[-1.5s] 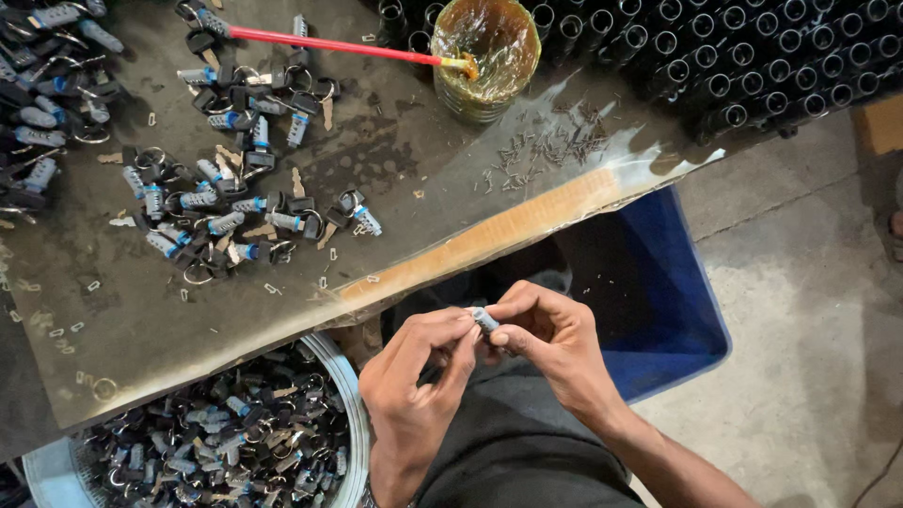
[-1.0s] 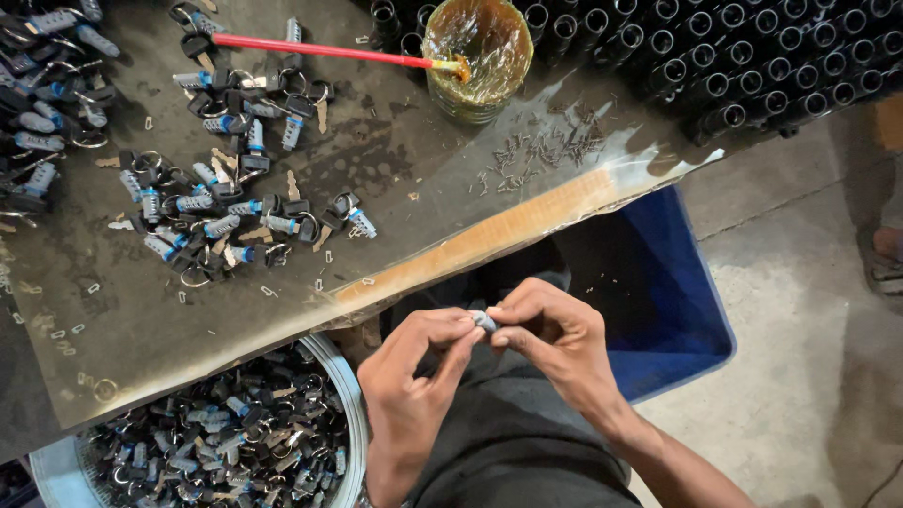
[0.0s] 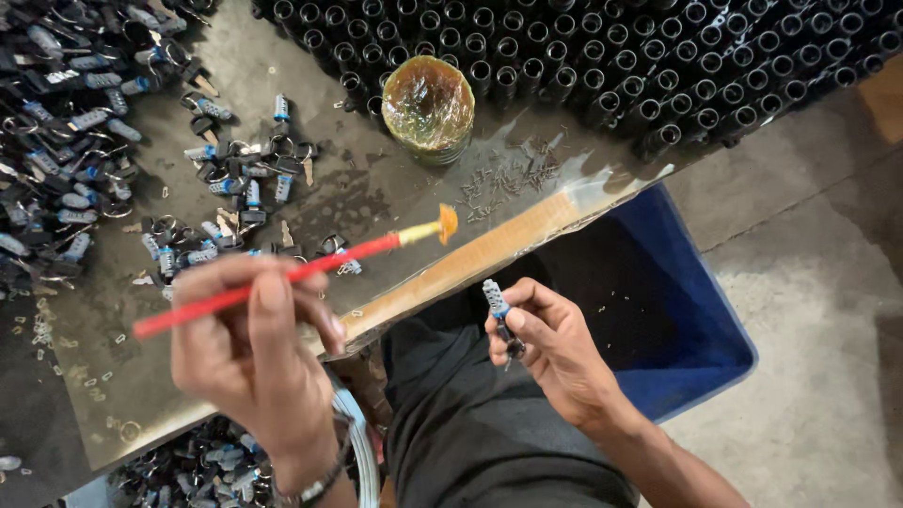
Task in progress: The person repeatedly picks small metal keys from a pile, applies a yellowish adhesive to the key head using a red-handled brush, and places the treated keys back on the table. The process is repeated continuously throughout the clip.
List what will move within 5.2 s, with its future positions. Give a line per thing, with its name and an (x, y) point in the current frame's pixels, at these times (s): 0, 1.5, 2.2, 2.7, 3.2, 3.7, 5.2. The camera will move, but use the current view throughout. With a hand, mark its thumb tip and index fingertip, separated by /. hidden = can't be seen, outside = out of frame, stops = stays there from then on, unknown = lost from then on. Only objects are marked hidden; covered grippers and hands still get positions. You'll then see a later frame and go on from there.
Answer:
red-handled brush: (296, 274) (369, 329) (317, 162) (317, 130) stops
lock cylinder with keys: (499, 308) (490, 317) (488, 320) (426, 382) hidden hidden hidden
lock cylinder with keys: (347, 262) (347, 262) (347, 262) (347, 262) (347, 262) (345, 241) (477, 320)
left hand: (261, 271)/(268, 273) (342, 340)/(340, 332) (286, 165)/(293, 160) (181, 455)/(175, 442) (279, 410)/(277, 398) (345, 350)/(343, 339) (369, 316)/(356, 298)
right hand: (513, 311)/(505, 307) (506, 319)/(502, 315) (505, 329)/(499, 317) (460, 397)/(435, 377) (393, 279)/(400, 245) (395, 234)/(402, 221) (497, 327)/(468, 334)

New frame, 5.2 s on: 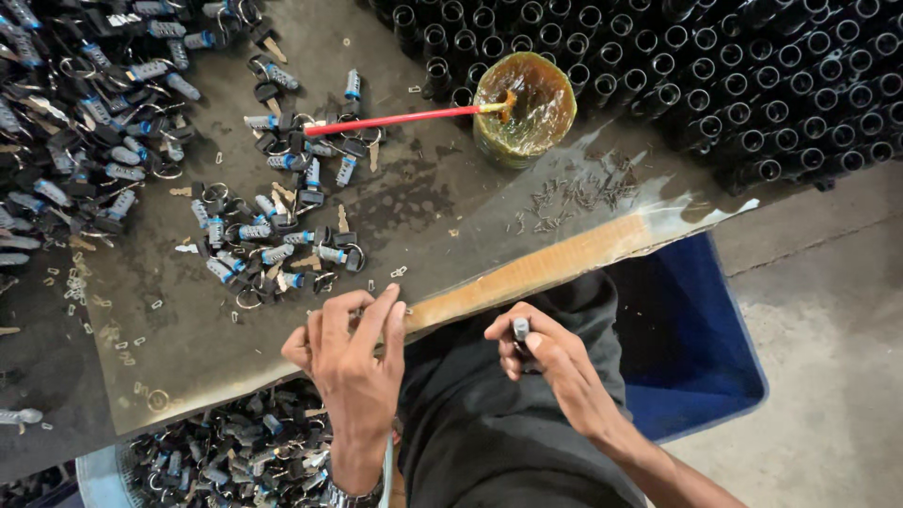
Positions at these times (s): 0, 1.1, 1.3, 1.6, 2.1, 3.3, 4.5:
red-handled brush: (409, 117) (409, 117) (409, 117) (409, 117) (409, 117) (409, 117) (399, 219)
lock cylinder with keys: (521, 333) (523, 351) (528, 346) (522, 349) (524, 359) (520, 359) (543, 336)
left hand: (402, 308)/(392, 288) (461, 332)/(456, 323) (479, 355)/(477, 345) (501, 361)/(497, 350) (501, 365)/(491, 355) (505, 363)/(504, 345) (342, 225)/(352, 214)
right hand: (531, 337)/(498, 339) (512, 363)/(505, 345) (521, 355)/(507, 339) (530, 353)/(498, 339) (514, 368)/(521, 332) (524, 374)/(518, 350) (543, 349)/(537, 330)

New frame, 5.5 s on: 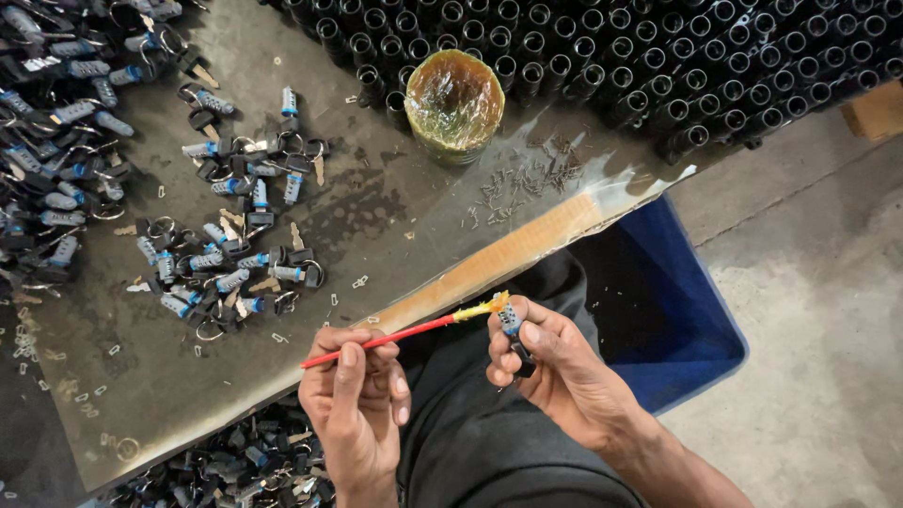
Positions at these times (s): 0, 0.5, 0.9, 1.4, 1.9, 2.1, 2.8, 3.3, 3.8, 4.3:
red-handled brush: (405, 333) (401, 338) (402, 335) (379, 344) (352, 153) (407, 173) stops
lock cylinder with keys: (509, 322) (505, 331) (505, 327) (503, 320) (501, 321) (500, 340) hidden hidden hidden hidden
lock cylinder with keys: (291, 274) (291, 274) (291, 274) (291, 274) (291, 274) (291, 274) (304, 273) (305, 273) (401, 352) (489, 353)
left hand: (344, 351)/(361, 345) (342, 354)/(357, 347) (341, 352)/(358, 345) (317, 360)/(330, 354) (335, 167)/(319, 148) (239, 251)/(173, 233) (300, 284)/(299, 264) (313, 284)/(301, 261) (397, 368)/(388, 344) (399, 245)/(374, 225)
right hand: (530, 324)/(510, 322) (524, 329)/(511, 332) (525, 327)/(509, 328) (525, 326)/(514, 329) (515, 334)/(504, 317) (522, 351)/(494, 328) (427, 413)/(409, 394) (443, 401)/(427, 386) (451, 393)/(470, 327) (484, 367)/(473, 359)

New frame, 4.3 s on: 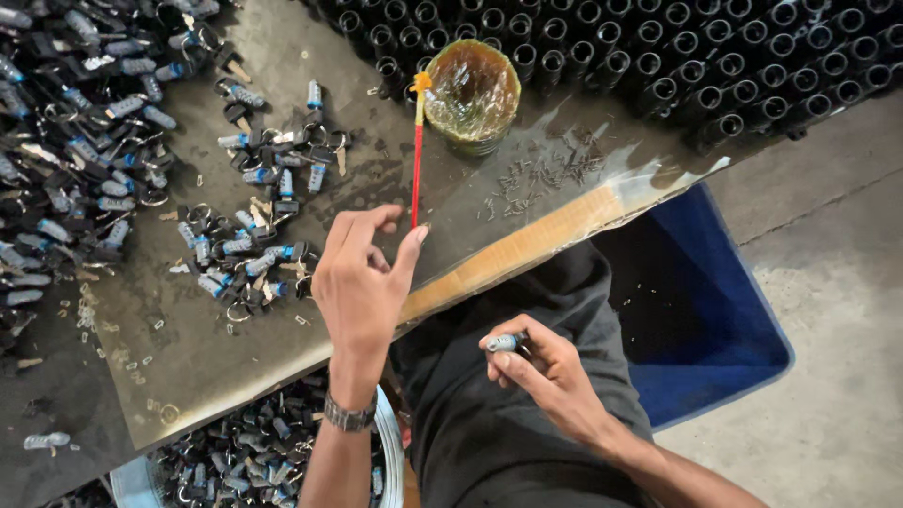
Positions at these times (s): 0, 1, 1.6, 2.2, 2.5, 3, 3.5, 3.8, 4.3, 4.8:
red-handled brush: (418, 155) (363, 83) (375, 88) stops
lock cylinder with keys: (505, 343) (505, 332) (521, 320) (509, 333) (513, 340) (512, 338) (510, 335) (508, 337) (508, 336) (503, 343)
left hand: (419, 233)/(395, 214) (289, 105)/(309, 84) (376, 236)/(376, 214) (448, 310)/(418, 263) (441, 312)/(433, 300) (479, 348)/(471, 336) (494, 344)/(484, 332) (490, 343)/(480, 332) (492, 343)/(484, 332) (482, 342)/(474, 330)
right hand: (500, 357)/(491, 349) (515, 343)/(492, 342) (530, 333)/(498, 328) (518, 340)/(498, 337) (510, 349)/(514, 341) (518, 352)/(519, 344) (529, 338)/(498, 345) (529, 341)/(496, 347) (528, 343)/(495, 347) (518, 345)/(489, 351)

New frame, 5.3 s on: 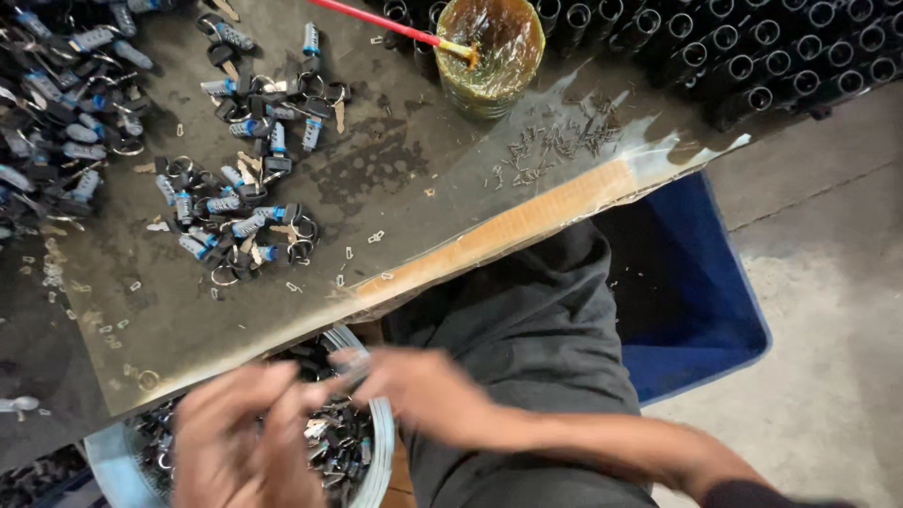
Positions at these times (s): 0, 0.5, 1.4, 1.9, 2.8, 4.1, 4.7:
red-handled brush: (378, 21) (378, 21) (378, 21) (378, 21) (378, 21) (389, 271) (373, 264)
lock cylinder with keys: (248, 226) (258, 223) (437, 315) (478, 316) (490, 322) (520, 291) (514, 288)
left hand: (279, 398)/(266, 387) (334, 349)/(329, 348) (381, 328)/(375, 325) (454, 325)/(447, 316) (487, 329)/(471, 316) (369, 272)/(371, 264) (354, 265)/(359, 258)
right hand: (355, 406)/(354, 397) (294, 239)/(288, 213) (471, 302)/(437, 324) (487, 326)/(471, 315) (503, 333)/(492, 313) (533, 297)/(530, 298) (524, 297)/(524, 292)

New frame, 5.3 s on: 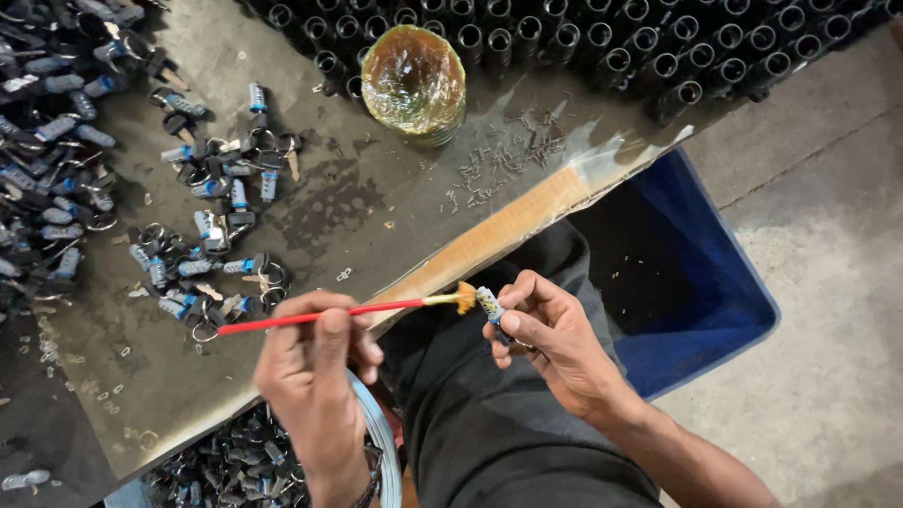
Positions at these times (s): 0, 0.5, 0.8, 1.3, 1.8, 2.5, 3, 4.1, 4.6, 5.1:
red-handled brush: (347, 312) (301, 302) (293, 93) (288, 99) (288, 99) (288, 99) (288, 99) (288, 99) (288, 99) (267, 108)
lock cylinder with keys: (491, 308) (487, 308) (459, 328) hidden hidden hidden hidden hidden hidden hidden
lock cylinder with keys: (240, 265) (240, 265) (240, 265) (240, 265) (242, 266) (496, 319) (528, 307) (502, 326) (506, 336) (505, 316)
left hand: (335, 309)/(342, 305) (279, 299)/(296, 297) (305, 97)/(301, 73) (238, 312)/(226, 291) (250, 272)/(241, 252) (438, 240)/(440, 210) (460, 289)/(444, 258) (487, 338)/(476, 326) (490, 338)/(485, 331) (261, 92)/(265, 84)
right hand: (506, 316)/(511, 307) (504, 316)/(506, 309) (496, 331)/(472, 325) (336, 501)/(311, 451) (434, 392)/(422, 381) (501, 339)/(468, 321) (523, 323)/(498, 318) (513, 346)/(503, 326) (517, 352)/(508, 328) (519, 329)/(494, 308)

